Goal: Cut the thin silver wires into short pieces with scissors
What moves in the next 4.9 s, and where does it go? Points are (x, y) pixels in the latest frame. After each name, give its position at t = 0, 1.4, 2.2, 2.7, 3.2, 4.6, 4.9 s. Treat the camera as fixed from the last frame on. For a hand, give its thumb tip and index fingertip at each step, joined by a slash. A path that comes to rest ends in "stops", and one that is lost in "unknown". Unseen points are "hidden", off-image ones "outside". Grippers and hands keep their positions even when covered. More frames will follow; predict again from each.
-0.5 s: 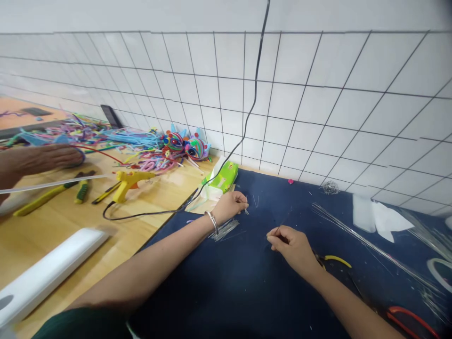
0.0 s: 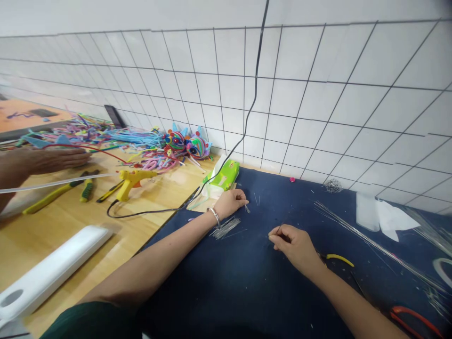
thick bundle of cut silver wires: (226, 228) (228, 225) (230, 217) (214, 224) (220, 224) (224, 247) (216, 243)
left hand: (250, 204)/(247, 205) (232, 234)/(226, 223) (226, 226)/(227, 223) (214, 228)/(216, 232) (222, 227)/(228, 229) (217, 252)/(219, 250) (213, 249)/(214, 249)

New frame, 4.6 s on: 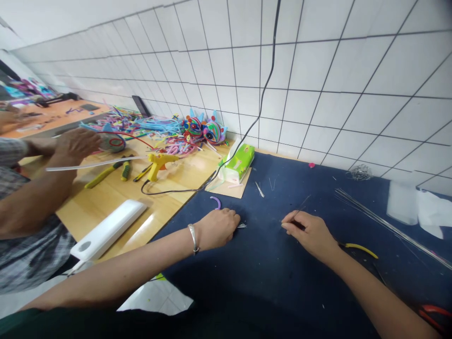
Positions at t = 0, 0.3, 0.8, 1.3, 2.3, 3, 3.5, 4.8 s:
thick bundle of cut silver wires: (239, 225) (231, 221) (254, 209) (274, 211) (278, 220) (280, 219) (277, 201) (287, 225)
few thin silver wire strands: (298, 211) (298, 211) (298, 211) (302, 209) (318, 202) (317, 202) (330, 197) (278, 178)
left hand: (233, 230)/(234, 228) (229, 226)/(230, 227) (257, 213)/(260, 215) (277, 215)/(281, 219) (273, 218)/(274, 215) (273, 220)/(274, 219) (278, 207)/(279, 210) (289, 227)/(294, 234)
right hand: (287, 224)/(285, 227) (288, 224)/(285, 227) (290, 224)/(287, 227) (292, 222)/(289, 225) (307, 218)/(304, 219) (307, 218)/(303, 219) (312, 208)/(309, 209) (269, 192)/(267, 192)

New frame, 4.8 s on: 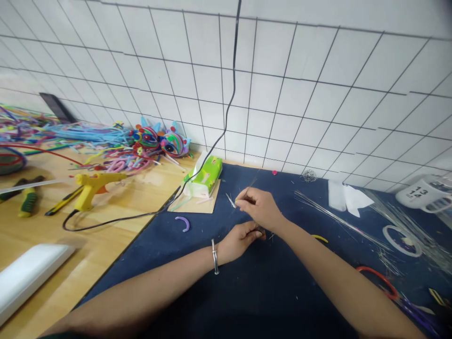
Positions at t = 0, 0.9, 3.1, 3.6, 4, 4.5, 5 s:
thick bundle of cut silver wires: (260, 231) (256, 223) (219, 224) (217, 229) (214, 229) (209, 228) (209, 228)
few thin silver wire strands: (248, 189) (281, 189) (275, 208) (274, 209) (273, 210) (274, 210) (269, 213)
left hand: (262, 232)/(267, 237) (257, 226)/(264, 231) (215, 222)/(219, 225) (210, 230)/(210, 233) (212, 227)/(207, 231) (265, 230)/(265, 231) (262, 230)/(261, 233)
right hand: (241, 203)/(239, 204) (270, 197)/(267, 198) (265, 220)/(262, 221) stops

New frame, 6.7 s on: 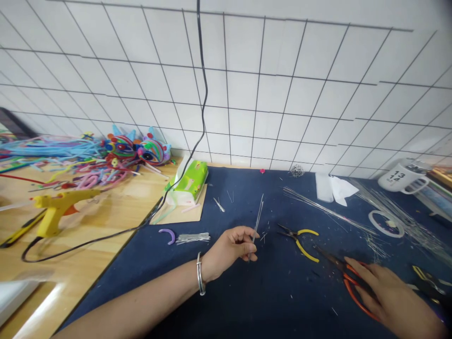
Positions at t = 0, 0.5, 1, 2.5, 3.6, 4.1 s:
red-handled scissors: hidden (355, 283) (357, 282) (286, 254) stops
few thin silver wire strands: (258, 218) (258, 219) (261, 222) (264, 233) (258, 258) (259, 258)
left hand: (257, 247)/(257, 238) (258, 249)/(257, 241) (259, 251)/(260, 239) (258, 262)/(266, 247) (261, 265)/(267, 257) (262, 265)/(267, 258)

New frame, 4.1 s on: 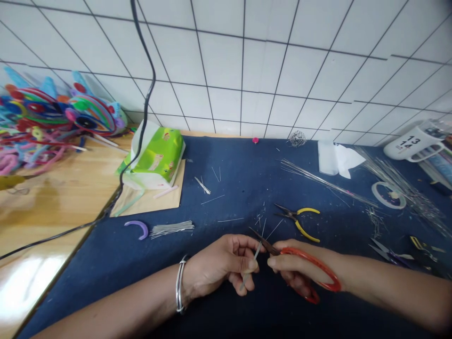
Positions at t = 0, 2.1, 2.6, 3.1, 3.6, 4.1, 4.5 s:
red-handled scissors: (293, 261) (396, 253) (375, 252) stops
silver wire offcuts: (269, 230) (269, 230) (263, 234) (266, 235) (269, 236) (269, 227) (268, 221)
single silver wire piece: (230, 220) (230, 220) (230, 220) (230, 220) (230, 220) (235, 221) (244, 213)
left hand: (259, 267)/(265, 253) (235, 217)/(232, 217) (205, 196)/(205, 196) (207, 198)/(206, 200) (215, 208)/(217, 208) (228, 223)/(226, 223) (236, 222)/(236, 224)
right hand: (273, 262)/(279, 268) (326, 249)/(311, 246) (276, 241)/(264, 234) (267, 235)/(267, 236) (274, 234)/(271, 237) (271, 226)/(265, 223) (270, 224)/(268, 226)

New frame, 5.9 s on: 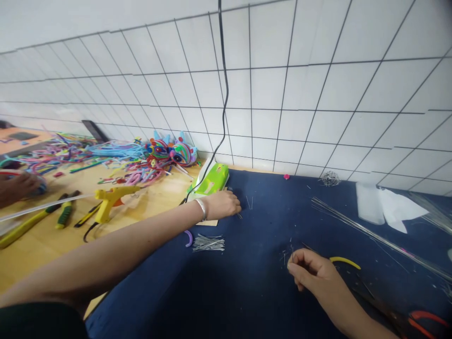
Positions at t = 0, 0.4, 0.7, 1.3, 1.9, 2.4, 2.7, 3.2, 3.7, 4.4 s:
small bunch of short wire pieces: (239, 213) (245, 207) (239, 201) (260, 234) (262, 235) (261, 237) (260, 236) (259, 233) (261, 233) (261, 236)
silver wire offcuts: (291, 254) (291, 255) (291, 254) (268, 231) (265, 232) (262, 235) (261, 236) hidden hidden hidden
left hand: (236, 210)/(235, 212) (239, 210)/(240, 210) (238, 207)/(240, 210) (261, 241)/(263, 241) (262, 242)/(265, 238) (265, 243)/(263, 241) (265, 240)/(262, 242) (259, 237)/(261, 241) (261, 235)/(264, 239) (263, 238)/(262, 240)
right hand: (291, 265)/(293, 272) (290, 266)/(292, 273) (290, 264)/(292, 270) (270, 230)/(271, 230) (267, 235)/(267, 235) (266, 238)/(267, 241) (265, 237)/(266, 237) (274, 261)/(276, 263) (273, 235)/(270, 236) (267, 237)/(265, 240)

